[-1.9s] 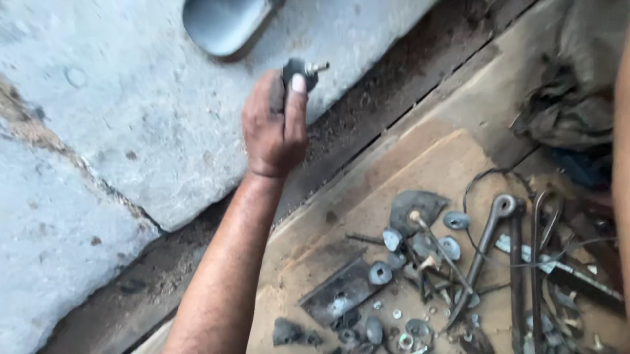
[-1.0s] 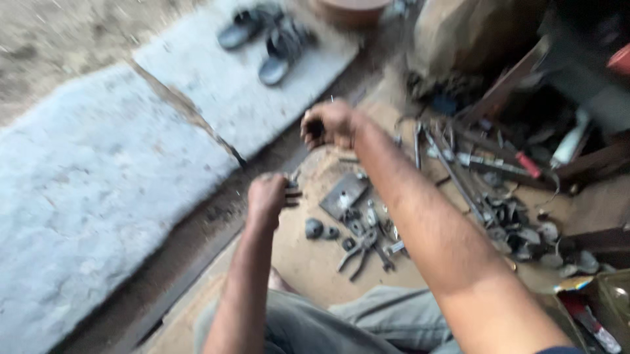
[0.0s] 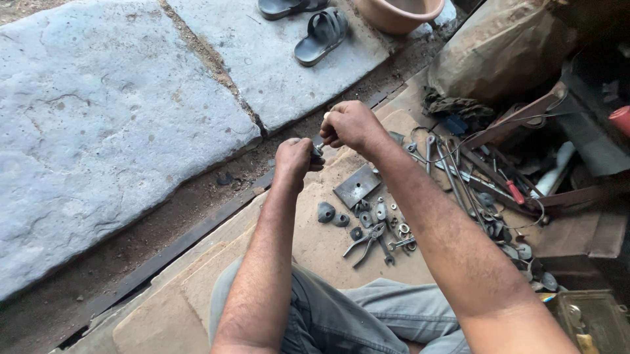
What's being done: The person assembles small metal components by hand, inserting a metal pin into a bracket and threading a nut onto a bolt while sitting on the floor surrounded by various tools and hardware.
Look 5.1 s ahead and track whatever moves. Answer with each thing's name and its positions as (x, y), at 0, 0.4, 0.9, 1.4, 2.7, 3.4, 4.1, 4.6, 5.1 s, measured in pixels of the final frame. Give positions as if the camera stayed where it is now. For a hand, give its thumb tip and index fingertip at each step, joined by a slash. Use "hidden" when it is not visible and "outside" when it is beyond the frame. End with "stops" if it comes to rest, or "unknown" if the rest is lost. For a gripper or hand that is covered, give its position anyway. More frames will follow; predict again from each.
dark metal bracket with bolt: (317, 151) (318, 151) (320, 151) (318, 148) (314, 150) (327, 166) (331, 167) (356, 166) (353, 177)
left hand: (310, 144)/(316, 148) (311, 144)/(317, 149) (312, 142)/(318, 147) (308, 141)/(315, 146) (306, 142)/(312, 147) (324, 156)/(324, 162) (328, 155)/(331, 160) (350, 153)/(355, 161) (351, 165)/(356, 169)
right hand: (328, 119)/(325, 128) (324, 126)/(320, 135) (329, 122)/(326, 130) (333, 114)/(326, 127) (392, 160)/(392, 156) (404, 244)/(401, 236) (396, 241)/(396, 235) (401, 247)/(397, 243) (403, 243)/(400, 240)

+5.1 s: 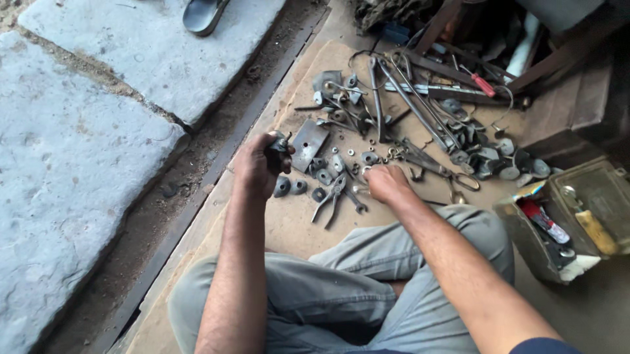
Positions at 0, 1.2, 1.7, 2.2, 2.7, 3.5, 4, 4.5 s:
silver open-ended wrench: (364, 180) (322, 156) (310, 150) (294, 161) (311, 161) (301, 159) (276, 175) (300, 156)
right hand: (374, 184)/(371, 181) (331, 166)/(324, 168) (326, 165)/(322, 151) (313, 167)/(313, 158) (326, 159)/(325, 171) (313, 155)/(314, 167) (296, 176)/(290, 191) (316, 154)/(322, 160)

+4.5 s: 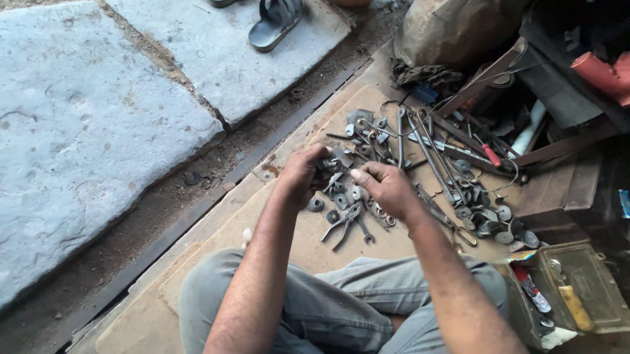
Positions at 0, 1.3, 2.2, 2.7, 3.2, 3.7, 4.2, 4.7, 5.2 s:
dark metal bracket with bolt: (326, 164) (320, 156) (333, 161) (334, 157) (341, 161) (327, 162) (316, 161) (334, 170) (325, 161)
silver open-ended wrench: (348, 172) (338, 191) (352, 176) (339, 185) (345, 186) (350, 160) (329, 184) (347, 170) (350, 153)
left hand: (327, 149)/(326, 157) (316, 139)/(319, 153) (331, 148)/(334, 159) (334, 146)/(336, 157) (340, 152)/(340, 160) (338, 161)/(336, 174) (311, 148)/(313, 162) (337, 164)/(336, 174) (336, 158)/(331, 170)
right hand: (354, 175)/(356, 182) (343, 193)/(331, 211) (357, 179)/(356, 192) (345, 184)/(336, 199) (348, 194)/(341, 203) (355, 139)/(356, 136) (339, 204)/(340, 192) (347, 172)/(344, 166) (359, 141)/(352, 135)

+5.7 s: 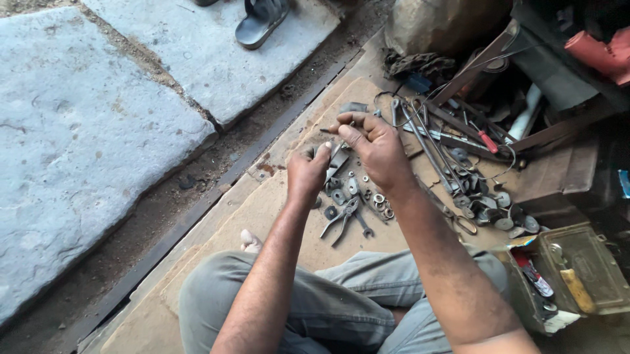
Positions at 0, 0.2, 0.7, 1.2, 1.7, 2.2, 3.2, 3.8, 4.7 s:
dark metal bracket with bolt: (313, 154) (311, 155) (307, 155) (308, 149) (324, 163) (322, 165) (318, 153) (323, 154) (333, 167)
silver open-ended wrench: (338, 148) (322, 147) (324, 173) (328, 188) (336, 184) (344, 176) (325, 182) (323, 182) (343, 192)
left hand: (327, 148)/(326, 164) (314, 143)/(316, 158) (297, 138)/(298, 148) (319, 135)/(309, 136) (321, 148)/(324, 165) (318, 138)/(325, 160) (302, 133)/(316, 124) (314, 133)/(328, 152) (336, 147)/(334, 176)
right hand: (342, 128)/(336, 119) (326, 154)/(323, 142) (339, 184)/(332, 177) (332, 202)/(337, 221) (336, 205)/(338, 199) (350, 186)/(349, 180) (330, 196)/(315, 202) (325, 198)/(310, 204) (346, 209)/(344, 209)

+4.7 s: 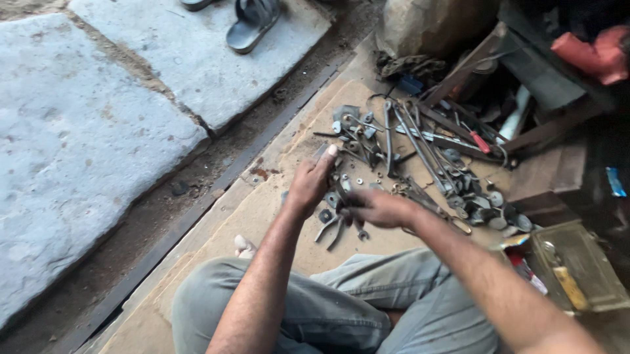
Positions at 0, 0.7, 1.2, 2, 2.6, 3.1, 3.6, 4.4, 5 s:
dark metal bracket with bolt: (330, 169) (325, 161) (327, 163) (332, 178) (317, 169) (341, 201) (360, 191) (357, 190) (335, 177)
silver open-ended wrench: (341, 194) (348, 199) (326, 193) (346, 194) (360, 193) (369, 188) (392, 176) (384, 179) (354, 192)
left hand: (332, 149)/(331, 179) (312, 136)/(331, 163) (317, 141)/(332, 162) (339, 157)/(331, 184) (307, 145)/(321, 166) (340, 177)/(348, 198) (364, 202)/(359, 183) (354, 199)/(352, 184) (345, 184)/(337, 167)
right hand: (344, 211)/(342, 211) (352, 214)/(340, 226) (330, 207)/(315, 218) (349, 211)/(344, 204) (359, 208)/(352, 206) (358, 195)/(355, 191) (377, 183)/(375, 186) (373, 182)/(370, 185) (358, 201)/(349, 201)

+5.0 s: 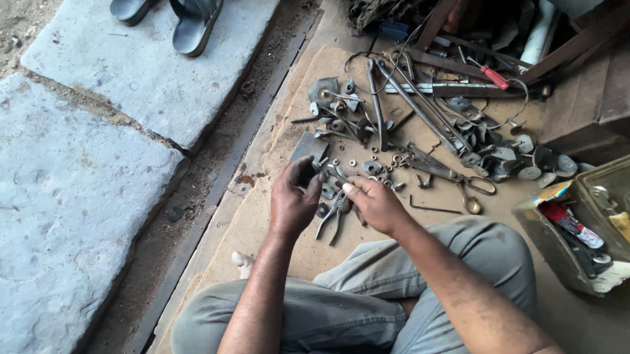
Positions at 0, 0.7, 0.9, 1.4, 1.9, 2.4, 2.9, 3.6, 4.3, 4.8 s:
dark metal bracket with bolt: (313, 171) (312, 173) (308, 175) (308, 180) (298, 184) (306, 185) (295, 183) (304, 183) (335, 194) (310, 183)
silver open-ended wrench: (341, 179) (333, 181) (331, 184) (319, 192) (309, 197) (314, 203) (310, 206) (313, 210) (347, 185) (351, 178)
left hand: (324, 176)/(313, 159) (321, 179)/(311, 159) (319, 170)/(312, 165) (298, 163)/(306, 187) (287, 163)/(298, 186) (297, 166)/(306, 190) (281, 163)/(297, 185) (296, 164)/(302, 189) (337, 187)/(334, 206) (304, 166)/(307, 189)
right hand: (346, 189)/(339, 188) (338, 188)/(336, 180) (336, 190)/(327, 183) (326, 198)/(317, 194) (311, 216)/(308, 219) (314, 218)/(314, 227) (315, 218)/(310, 233) (311, 241)/(316, 244) (354, 181)/(343, 177) (361, 189)/(356, 172)

